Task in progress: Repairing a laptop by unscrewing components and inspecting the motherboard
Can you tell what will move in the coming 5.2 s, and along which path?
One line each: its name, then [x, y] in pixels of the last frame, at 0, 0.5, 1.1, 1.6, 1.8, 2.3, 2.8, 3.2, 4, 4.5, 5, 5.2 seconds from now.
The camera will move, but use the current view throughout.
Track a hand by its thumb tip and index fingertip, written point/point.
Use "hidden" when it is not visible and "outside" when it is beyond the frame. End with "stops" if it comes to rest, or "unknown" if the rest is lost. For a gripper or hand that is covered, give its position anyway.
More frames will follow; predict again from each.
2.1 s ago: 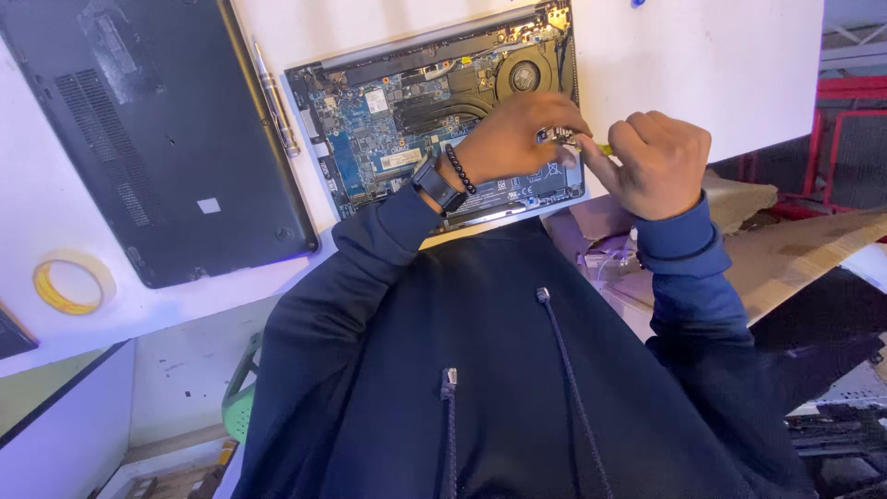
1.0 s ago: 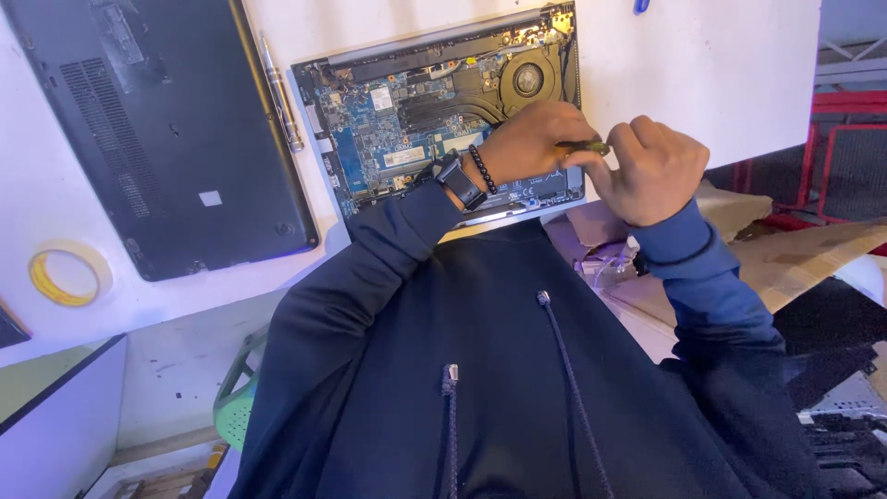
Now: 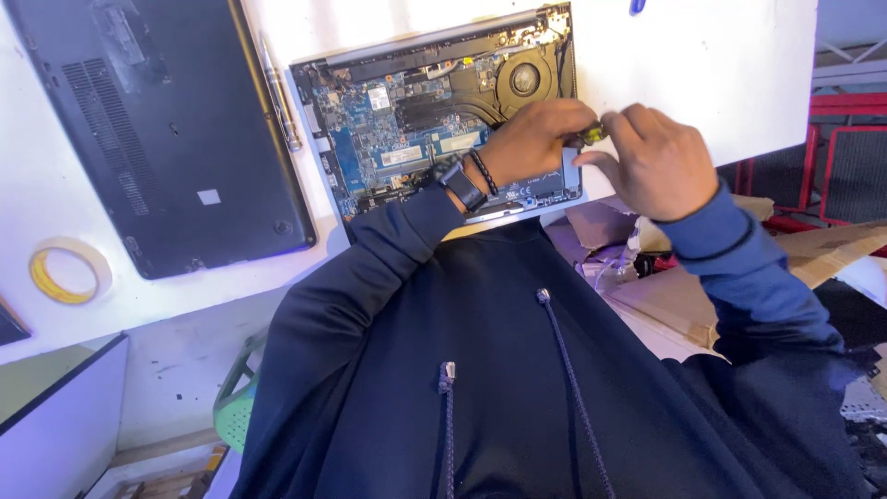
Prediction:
silver laptop with exposed motherboard: [443, 128] [443, 128] [443, 128] [443, 128] [451, 110] [450, 109] [455, 120] [451, 129] [464, 133] [463, 130] stops
screwdriver with translucent yellow-green handle: [593, 134] [585, 143] [584, 143] [684, 80] [663, 76] [598, 63] [595, 86] [634, 103] [623, 156] [630, 150] [625, 138] [625, 132]
left hand: [580, 137]/[594, 138] [549, 141]/[582, 138] [568, 146]/[586, 98] [472, 51]/[457, 12] [480, 61]/[453, 19] [462, 58]/[454, 24] [389, 149]/[362, 110] [360, 205]/[336, 184] [366, 217]/[352, 229] [387, 249]/[376, 234] stops
right hand: [579, 154]/[610, 125] [588, 150]/[595, 136] [575, 151]/[582, 129] [706, 85]/[690, 37] [644, 72]/[647, 56] [576, 53]/[582, 47] [579, 86]/[586, 65] [614, 97]/[613, 89] [607, 154]/[604, 148] [612, 149]/[610, 140] [608, 136]/[609, 129] [608, 132]/[608, 124]

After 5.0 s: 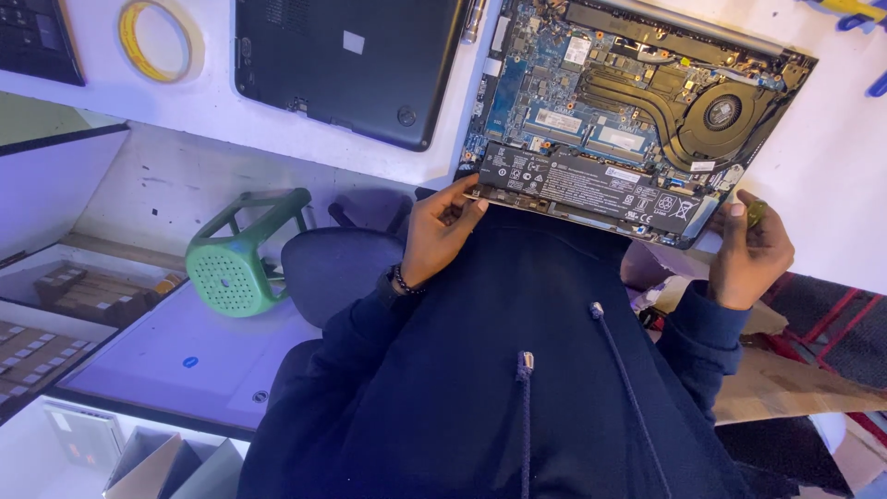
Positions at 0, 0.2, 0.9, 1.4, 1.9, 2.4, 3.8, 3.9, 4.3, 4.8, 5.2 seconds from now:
screwdriver with translucent yellow-green handle: [754, 215] [757, 208] [753, 203] [751, 206] [752, 212] [763, 210] [789, 119] stops
left hand: [482, 203]/[477, 173] [481, 204]/[477, 177] [493, 194]/[510, 160] [490, 189]/[509, 160] [525, 170]/[527, 151] [536, 155]/[535, 147] [494, 126]/[495, 114] [495, 125]/[495, 113] [489, 118]/[491, 109] [494, 111]/[496, 101] [518, 65]/[525, 57]
right hand: [742, 204]/[740, 197] [743, 200]/[743, 191] [742, 193]/[746, 179] [737, 196]/[742, 182] [745, 200]/[751, 183] [746, 188]/[769, 173] [620, 116]/[642, 106] [621, 113]/[643, 105] [653, 137]/[666, 135] [659, 124]/[669, 110] [660, 115]/[672, 114]

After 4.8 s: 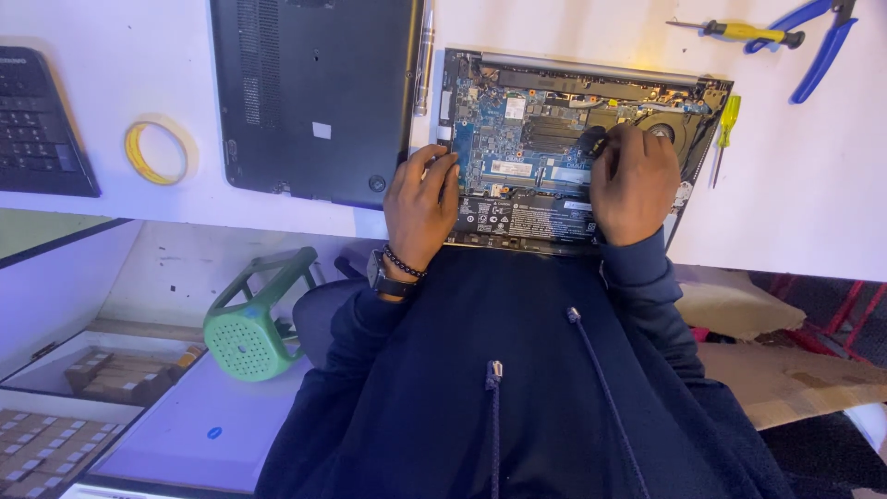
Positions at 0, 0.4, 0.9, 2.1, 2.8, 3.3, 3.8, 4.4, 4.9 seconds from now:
silver laptop with exposed motherboard: [574, 158] [574, 158] [574, 158] [574, 158] [574, 158] [574, 158] [562, 157] [554, 162] [566, 165]
screwdriver with translucent yellow-green handle: [725, 133] [725, 133] [725, 133] [725, 133] [720, 128] [847, 119] [823, 148] stops
left hand: [454, 165]/[454, 156] [470, 123]/[475, 115] [442, 85]/[439, 105] [455, 98]/[445, 98] [500, 146]/[503, 138] [451, 166]/[459, 152] [435, 156]/[435, 141] [439, 157]/[438, 144] [457, 184]/[447, 157]
right hand: [609, 152]/[614, 139] [604, 146]/[615, 143] [682, 170]/[683, 171] [728, 165]/[734, 169] [710, 166]/[716, 167] [818, 156]/[848, 157] [687, 135]/[716, 122] [690, 147]/[715, 132] [708, 150]/[719, 141]

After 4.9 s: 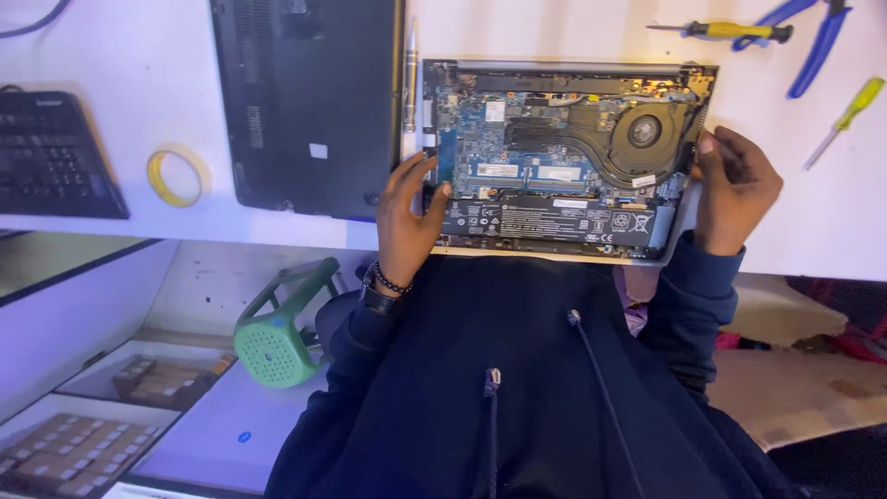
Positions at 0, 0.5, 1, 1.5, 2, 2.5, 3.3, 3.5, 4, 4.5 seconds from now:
silver laptop with exposed motherboard: [561, 164] [563, 159] [566, 148] [566, 148] [566, 148] [565, 148] [556, 154] [581, 175] [612, 190] [471, 155]
left hand: [446, 187]/[436, 161] [435, 178]/[423, 152] [424, 220]/[423, 202] [429, 226]/[424, 227] [431, 217]/[418, 232] [449, 196]/[414, 163] [438, 161]/[431, 156] [459, 171]/[446, 159] [500, 259]/[517, 125] [332, 260]/[411, 83]
right hand: [706, 140]/[718, 130] [652, 131]/[660, 120] [693, 153]/[725, 130] [682, 173]/[695, 153] [681, 170]/[695, 154] [662, 171]/[702, 150] [651, 232]/[644, 239] [648, 263]/[653, 284] [575, 390]/[610, 374] [381, 410]/[438, 328]

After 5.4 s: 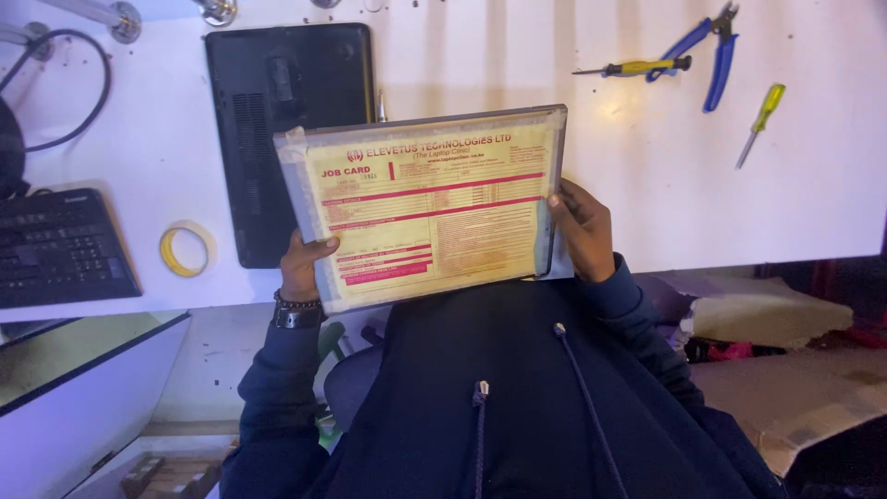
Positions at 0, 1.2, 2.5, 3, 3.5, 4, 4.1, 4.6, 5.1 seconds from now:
silver laptop with exposed motherboard: [430, 208] [547, 215] [566, 215] [581, 215] [574, 213] [571, 197] [571, 196] [569, 180] [576, 178]
left hand: [340, 242]/[341, 210] [434, 234]/[442, 207] [430, 234]/[455, 210] [438, 250]/[441, 204] [291, 206]/[352, 112] [387, 205]/[387, 133] [394, 201]/[393, 129] [372, 213]/[377, 148] [383, 224]/[389, 154]
right hand: [550, 194]/[549, 173] [675, 208]/[683, 252] [688, 199]/[707, 252] [778, 233]/[707, 204] [830, 198]/[829, 108] [688, 170]/[727, 97] [684, 169]/[726, 100] [686, 128]/[698, 48] [704, 122]/[683, 59]

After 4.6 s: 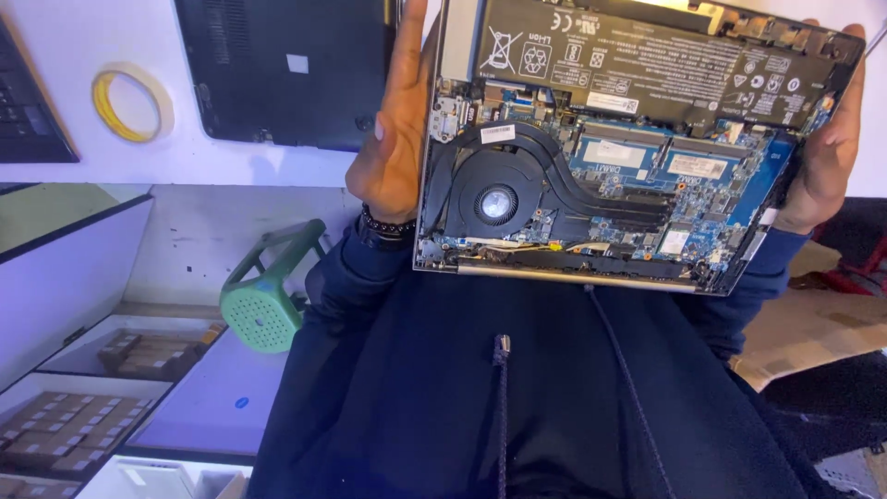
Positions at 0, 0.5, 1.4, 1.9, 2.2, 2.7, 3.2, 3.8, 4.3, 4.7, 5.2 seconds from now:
silver laptop with exposed motherboard: [626, 150] [628, 151] [629, 151] [623, 148] [624, 146] [628, 153] [625, 159] [637, 136] [639, 137] [610, 151] [612, 146]
left hand: [384, 123]/[413, 5] [400, 148]/[428, 25] [472, 154]/[417, 36] [478, 167]/[422, 64] [475, 175]/[422, 66] [473, 169]/[422, 71] [492, 150]/[427, 64] [489, 172]/[420, 61] [479, 153]/[425, 60] [493, 114]/[496, 104] [500, 95]/[501, 88]
right hand: [826, 140]/[853, 32] [840, 138]/[856, 42] [812, 148]/[835, 54] [805, 149]/[820, 58] [805, 149]/[822, 61] [794, 168]/[825, 59] [756, 123]/[819, 68] [755, 109]/[780, 106] [761, 103]/[775, 117] [759, 108]/[815, 97] [764, 107]/[807, 99]

